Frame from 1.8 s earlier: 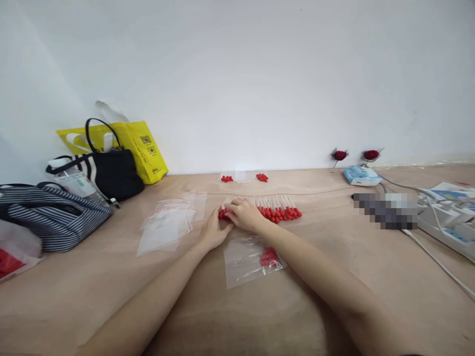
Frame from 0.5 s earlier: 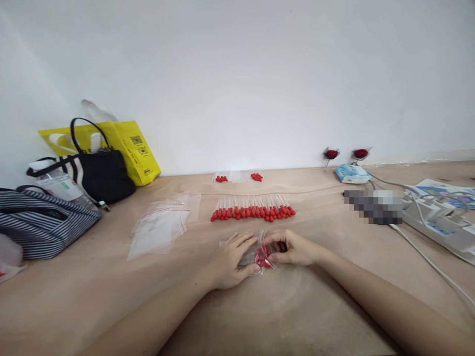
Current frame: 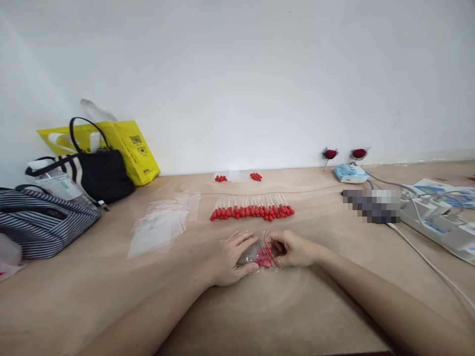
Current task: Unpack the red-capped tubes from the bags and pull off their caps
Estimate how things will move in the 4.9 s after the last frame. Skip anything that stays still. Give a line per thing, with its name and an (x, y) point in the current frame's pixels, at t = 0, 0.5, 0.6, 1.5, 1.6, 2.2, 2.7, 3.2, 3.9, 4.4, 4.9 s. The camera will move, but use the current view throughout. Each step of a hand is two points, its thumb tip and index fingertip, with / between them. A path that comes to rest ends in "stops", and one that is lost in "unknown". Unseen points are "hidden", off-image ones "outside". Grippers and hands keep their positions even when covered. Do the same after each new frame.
bunch of red-capped tubes: (265, 254) (269, 249) (274, 246) (286, 208) stops
bunch of red-capped tubes: (262, 263) (262, 263) (262, 263) (262, 263) (262, 263) (262, 263) (261, 258) (267, 254) (292, 240) (276, 200) (240, 206)
left hand: (257, 268)/(259, 240) (256, 268)/(260, 241) (257, 268)/(260, 241) (256, 268)/(260, 241) (256, 268)/(260, 241) (252, 260)/(256, 246) (254, 262)/(258, 245) (254, 263)/(258, 243) (253, 264)/(257, 244) (238, 240)/(238, 240) (239, 244)/(240, 244)
right hand: (273, 267)/(269, 256) (276, 259)/(274, 250) (277, 257)/(277, 248) (283, 206)/(282, 210) (281, 207)/(280, 211) (279, 247)/(278, 245) (267, 256)/(265, 254) (273, 261)/(264, 259) (294, 248)/(293, 243) (271, 200)/(272, 199) (237, 206)/(238, 208)

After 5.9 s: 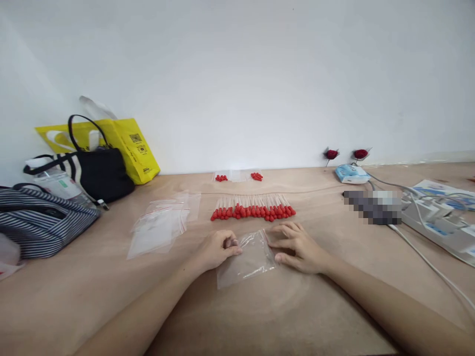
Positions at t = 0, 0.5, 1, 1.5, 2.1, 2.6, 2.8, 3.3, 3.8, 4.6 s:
clear zip bag: (246, 259) (160, 227) (155, 241) stops
red rubber cap: hidden hidden hidden hidden (238, 212) (245, 230) (248, 236) (249, 236) (250, 240) (250, 241)
clear glass tube: hidden hidden hidden hidden (239, 201) (262, 225) (259, 234) (255, 232) stops
left hand: (242, 251)/(236, 248) (152, 223)/(143, 216) (204, 241)/(207, 226) (231, 231)/(235, 222) (244, 210)/(247, 208) (239, 232)/(245, 228) (242, 238)/(249, 235) (250, 237)/(255, 234) (249, 242)/(256, 239) (247, 242)/(254, 241)
right hand: (276, 264)/(267, 250) (276, 252)/(271, 243) (277, 251)/(267, 237) (271, 245)/(263, 235) (264, 237)/(259, 230) (267, 235)/(267, 216) (260, 239)/(256, 231) (256, 238)/(255, 239) (258, 241)/(255, 241) (259, 241)/(254, 243)

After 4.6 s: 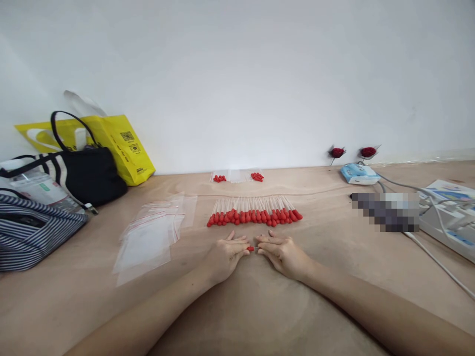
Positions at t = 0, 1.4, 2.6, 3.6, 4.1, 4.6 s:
red rubber cap: (250, 249) (224, 238) hidden (221, 238) stops
clear glass tube: (256, 249) (263, 237) (265, 244) stops
red rubber cap: hidden hidden (229, 241) (241, 260) (248, 269) (250, 270)
clear glass tube: hidden hidden (248, 226) (246, 263) (258, 266) (259, 270)
left hand: (247, 252)/(255, 250) (225, 244)/(224, 242) (224, 242)/(224, 242) (238, 270)/(245, 261) (251, 270)/(257, 255) (248, 273)/(256, 267)
right hand: (261, 251)/(255, 253) (266, 238)/(259, 239) (270, 261)/(262, 243) (265, 275)/(256, 255) (263, 273)/(252, 265) (264, 275)/(254, 270)

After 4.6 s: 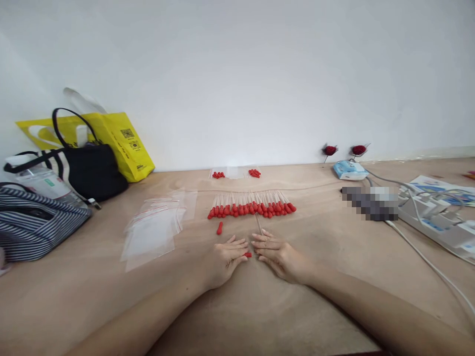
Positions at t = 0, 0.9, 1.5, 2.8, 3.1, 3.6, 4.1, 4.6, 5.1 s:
red rubber cap: (247, 255) (240, 249) (211, 225) (217, 228) stops
clear glass tube: (255, 256) (260, 241) (270, 225) (264, 229) stops
red rubber cap: hidden hidden hidden (282, 210) (279, 206) (254, 237) (231, 241) (233, 242) (248, 242)
clear glass tube: hidden hidden hidden hidden (277, 197) (253, 215) (255, 231) (256, 236) (256, 240)
left hand: (246, 259)/(253, 254) (236, 250)/(242, 246) (218, 227)/(211, 222) (215, 226)/(215, 224) (215, 226)/(217, 224) (256, 222)/(261, 228) (240, 241)/(243, 241) (243, 241)/(246, 240) (253, 244)/(257, 238)
right hand: (260, 259)/(251, 257) (271, 244)/(261, 237) (274, 228)/(268, 226) (277, 211)/(277, 205) (280, 208)/(276, 205) (259, 240)/(253, 237) (266, 219)/(274, 203) (275, 215)/(274, 210) (258, 242)/(252, 238)

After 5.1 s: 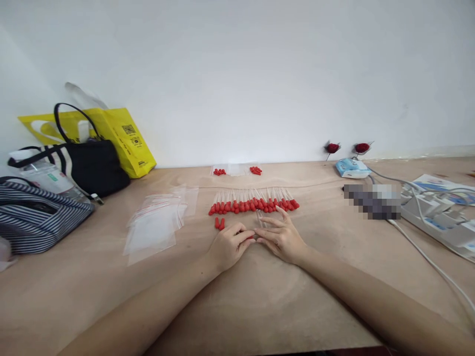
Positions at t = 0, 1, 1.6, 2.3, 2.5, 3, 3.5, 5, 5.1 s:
red rubber cap: (249, 238) (224, 219) (216, 224) (239, 216) stops
clear glass tube: (257, 236) (269, 217) (265, 222) stops
red rubber cap: hidden hidden (212, 211) (212, 209) (209, 205) (236, 225) (247, 234) (212, 217) (207, 219)
clear glass tube: hidden hidden (215, 199) (216, 197) (214, 194) (256, 222) (258, 234) (269, 218) (271, 216)
left hand: (253, 240)/(257, 234) (225, 222)/(230, 215) (221, 223)/(214, 222) (218, 213)/(217, 206) (213, 208)/(213, 205) (233, 229)/(232, 221) (244, 239)/(248, 230) (214, 221)/(217, 215) (210, 222)/(211, 214)
right hand: (259, 238)/(253, 234) (277, 224)/(268, 217) (268, 226)/(263, 226) (271, 227)/(266, 222) (272, 226)/(268, 222) (270, 231)/(265, 213) (262, 237)/(256, 234) (280, 225)/(268, 217) (280, 223)/(268, 216)

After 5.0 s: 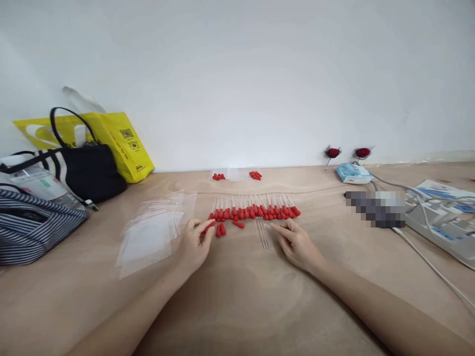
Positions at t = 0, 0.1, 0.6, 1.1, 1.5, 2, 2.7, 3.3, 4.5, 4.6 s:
red rubber cap: hidden hidden (216, 217) (216, 214) (207, 209) (243, 245) (247, 249) (232, 245) (238, 228) hidden
clear glass tube: hidden hidden (217, 205) (216, 203) (211, 194) (256, 240) (253, 250) (263, 246) (270, 235) (270, 235)
left hand: (213, 230)/(216, 223) (209, 230)/(210, 221) (212, 224)/(210, 223) (220, 211)/(212, 220) (209, 213)/(206, 219) (240, 249)/(239, 250) (245, 252)/(252, 246) (233, 247)/(239, 248) (240, 216)/(243, 213) (250, 215)/(253, 211)
right hand: (281, 235)/(269, 226) (281, 232)/(269, 225) (270, 239)/(265, 238) (265, 246)/(262, 236) (269, 241)/(265, 233) (263, 249)/(256, 233) (258, 252)/(248, 246) (271, 248)/(261, 247) (268, 251)/(266, 235) (267, 259)/(265, 234)

